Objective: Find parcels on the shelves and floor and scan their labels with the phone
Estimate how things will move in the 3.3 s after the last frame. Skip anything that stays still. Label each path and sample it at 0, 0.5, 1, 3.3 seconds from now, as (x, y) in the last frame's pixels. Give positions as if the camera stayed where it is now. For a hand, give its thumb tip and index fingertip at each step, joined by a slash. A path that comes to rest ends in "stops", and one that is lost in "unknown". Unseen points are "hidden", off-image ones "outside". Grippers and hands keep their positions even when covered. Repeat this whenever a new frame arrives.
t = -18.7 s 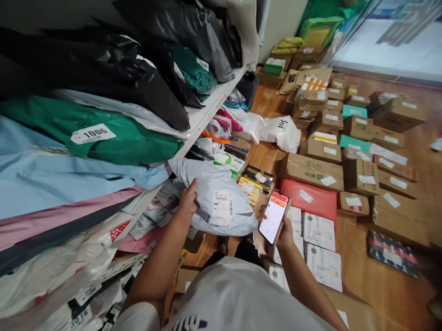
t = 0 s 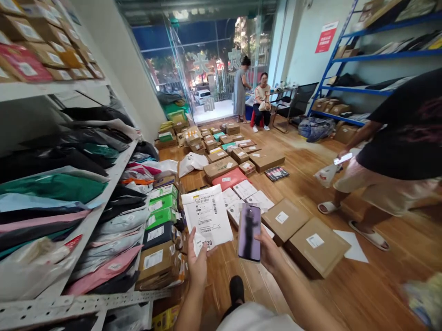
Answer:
smartphone: (249, 232) (238, 220) (236, 216) (211, 216)
small white padded envelope: (207, 219) (201, 209) (202, 205) (206, 204)
left hand: (206, 243)/(193, 230) (201, 228)/(190, 217) (201, 224)/(192, 213) (208, 220)/(204, 212)
right hand: (254, 234)/(252, 220) (235, 228)/(241, 211) (246, 210)/(240, 205) (213, 202)/(211, 204)

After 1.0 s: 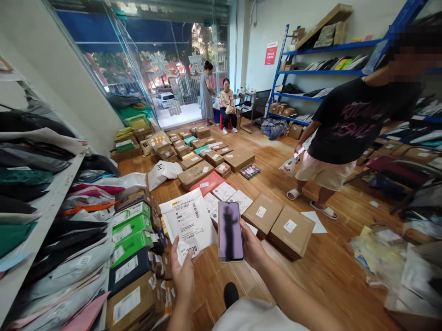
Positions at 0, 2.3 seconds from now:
smartphone: (230, 231) (200, 236)
left hand: (190, 249)/(176, 238) (196, 239)/(189, 230)
right hand: (240, 221)/(232, 216) (201, 219)/(198, 220)

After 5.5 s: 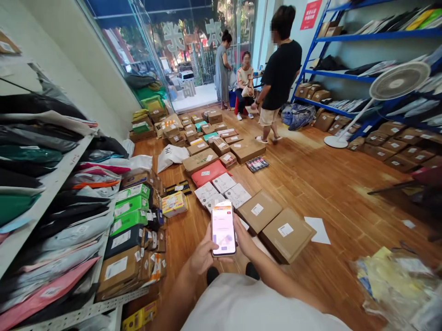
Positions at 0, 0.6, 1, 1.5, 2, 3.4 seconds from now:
smartphone: (223, 229) (211, 226) (210, 227) (213, 228) (209, 228) (206, 230)
left hand: (219, 245)/(219, 222) (207, 237)/(200, 220) (205, 236)/(200, 219) (207, 251)/(203, 221) (203, 248)/(200, 220) (199, 248)/(199, 222)

